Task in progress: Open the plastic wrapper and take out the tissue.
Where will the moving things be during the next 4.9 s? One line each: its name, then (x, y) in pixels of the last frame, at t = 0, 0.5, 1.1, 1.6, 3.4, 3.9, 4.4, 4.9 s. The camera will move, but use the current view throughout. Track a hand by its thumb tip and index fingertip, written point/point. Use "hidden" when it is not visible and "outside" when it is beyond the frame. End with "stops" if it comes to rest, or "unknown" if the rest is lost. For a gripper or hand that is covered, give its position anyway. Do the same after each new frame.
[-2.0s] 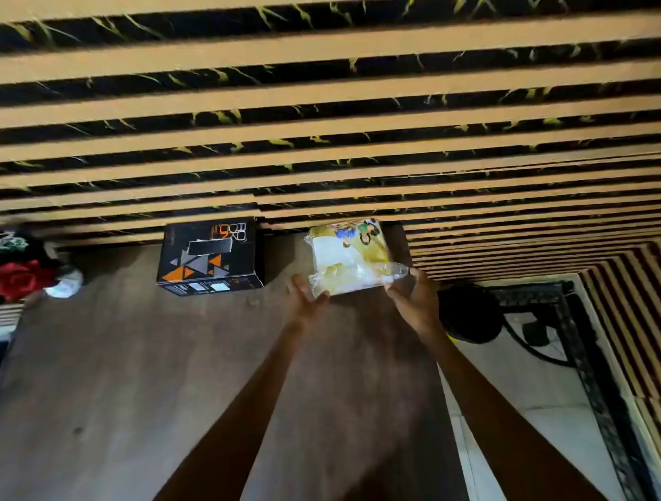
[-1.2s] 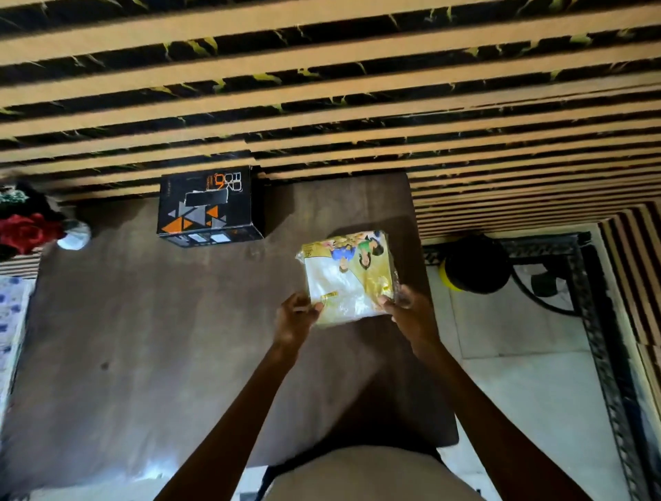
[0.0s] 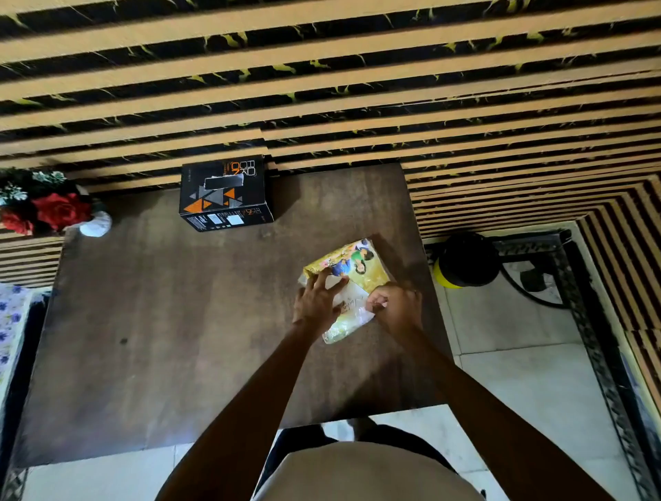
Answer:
clear plastic wrapper with yellow print: (347, 283) (353, 287) (364, 286) (361, 281) (347, 289) (352, 289) (351, 292) (347, 296)
stack of white tissues with orange border: (349, 286) (353, 291) (361, 287) (356, 285) (340, 294) (341, 295) (340, 298) (343, 303)
left hand: (342, 307)/(346, 277) (356, 339)/(359, 341) (366, 314)/(367, 320) (382, 338)/(384, 332) (310, 298)/(316, 290) (309, 294)/(317, 292) (308, 295)/(319, 294) (303, 302)/(312, 300)
right hand: (372, 305)/(369, 306) (395, 325)/(392, 329) (392, 345)/(388, 337) (382, 301)/(384, 298) (365, 279)/(362, 274) (402, 261)/(406, 263) (359, 297)/(367, 276) (366, 291)/(361, 290)

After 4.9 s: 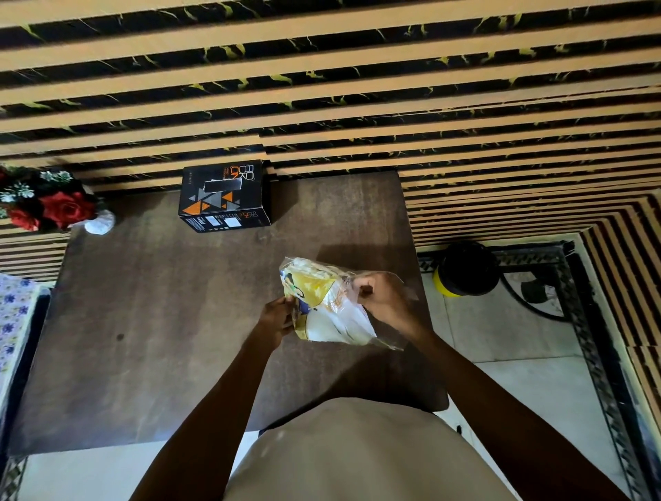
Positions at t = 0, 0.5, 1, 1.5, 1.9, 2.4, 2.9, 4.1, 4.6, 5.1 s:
clear plastic wrapper with yellow print: (336, 301) (332, 296) (338, 298) (340, 299) (344, 299) (342, 298) (341, 305) (348, 266) (347, 247) (350, 247)
stack of white tissues with orange border: (332, 308) (331, 303) (334, 299) (334, 300) (339, 299) (339, 299) (339, 307) (363, 339) (355, 338) (349, 337)
left hand: (294, 305)/(302, 304) (288, 307)/(298, 307) (298, 295)/(302, 299) (297, 298)/(303, 296) (299, 296)/(306, 302) (298, 296)/(311, 300) (298, 296)/(310, 305) (314, 295)/(305, 283) (314, 276)/(307, 265) (272, 247)/(262, 239)
right hand: (353, 297)/(349, 296) (357, 283)/(357, 277) (349, 290)/(353, 283) (376, 289)/(371, 289) (365, 294)/(366, 302) (358, 303)/(364, 286) (352, 302)/(357, 303) (373, 336)/(374, 328) (372, 334)/(376, 329) (321, 265)/(321, 263)

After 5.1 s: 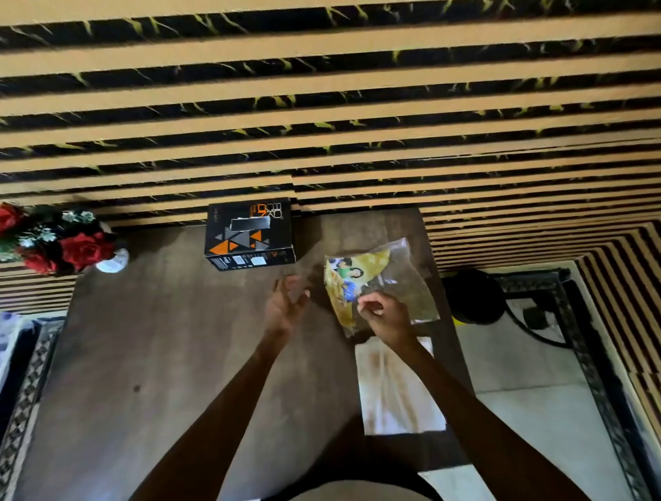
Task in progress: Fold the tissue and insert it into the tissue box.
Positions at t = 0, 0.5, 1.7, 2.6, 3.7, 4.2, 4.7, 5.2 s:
black tissue box with orange triangles: (250, 234) (251, 232) (223, 353) (228, 354) (229, 353) (230, 345) (223, 347) (227, 355)
left hand: (308, 291)/(296, 281) (260, 261)/(253, 223) (244, 400)/(222, 332) (228, 384)/(203, 323) (238, 390)/(248, 350) (289, 370)/(293, 333) (293, 397)/(290, 326) (298, 405)/(296, 332)
right hand: (361, 310)/(361, 307) (291, 240)/(299, 235) (254, 404)/(277, 316) (267, 364)/(282, 326) (288, 349)/(294, 370) (351, 358)/(339, 346) unknown

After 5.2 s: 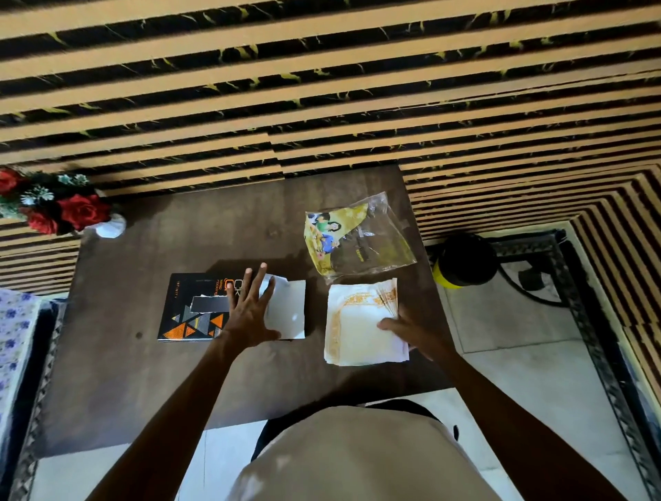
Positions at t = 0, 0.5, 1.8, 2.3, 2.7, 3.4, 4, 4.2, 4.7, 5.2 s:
stack of white tissues with orange border: (365, 322) (303, 299) (289, 314) (287, 308) (287, 318) (286, 326) (284, 333) (285, 334) (274, 335) (272, 333)
black tissue box with orange triangles: (212, 307) (209, 313) (204, 312) (199, 311) (199, 313) (198, 318) (195, 317) (192, 317) (183, 322) (180, 322)
left hand: (280, 344)/(273, 281) (266, 348)/(261, 286) (259, 316)/(261, 285) (258, 327)/(261, 292) (252, 307)/(255, 287) (256, 292)/(253, 275) (257, 297)/(251, 267) (253, 298)/(248, 269) (249, 307)/(242, 273) (242, 301)/(240, 275)
right hand: (374, 323)/(379, 314) (334, 305)/(324, 301) (296, 313)/(301, 298) (293, 311)/(295, 303) (293, 324)/(298, 312) (286, 332)/(296, 306) (267, 311)/(280, 295) (278, 315)/(277, 287) (259, 307)/(260, 283) (250, 301)/(261, 277)

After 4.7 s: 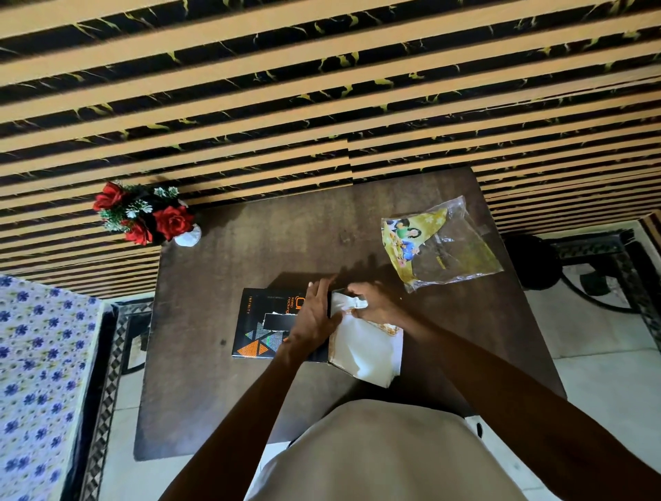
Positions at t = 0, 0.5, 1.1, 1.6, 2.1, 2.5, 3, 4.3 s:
stack of white tissues with orange border: (365, 341) (362, 340) (360, 341) (356, 341) (355, 342) (349, 341) stops
left hand: (345, 313)/(337, 278) (339, 306)/(336, 279) (332, 307)/(335, 289) (309, 382)/(320, 301) (317, 374)/(323, 297) (333, 355)/(328, 300) (310, 370)/(321, 295) (308, 355)/(328, 304)
right hand: (352, 313)/(350, 288) (342, 306)/(350, 282) (374, 330)/(371, 310) (367, 337)/(370, 316) (352, 336)/(362, 309) (348, 327)/(351, 314) (351, 347)/(357, 330) (349, 349)/(351, 334)

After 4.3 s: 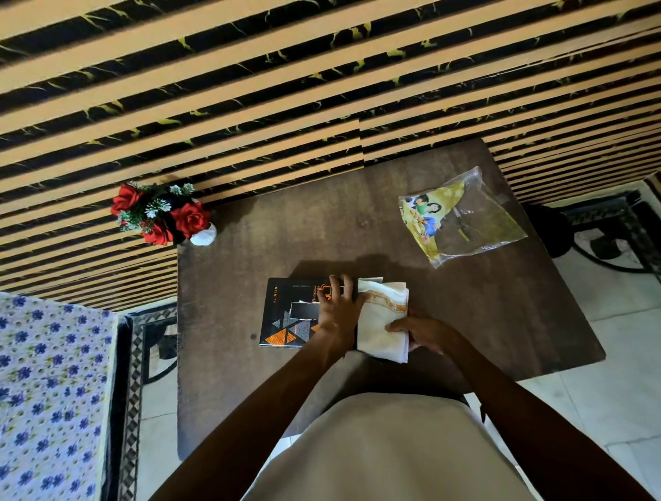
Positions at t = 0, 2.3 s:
stack of white tissues with orange border: (381, 320) (370, 312)
left hand: (345, 337)/(358, 285) (354, 353)/(346, 277)
right hand: (384, 328)/(383, 314) (361, 301)/(370, 306)

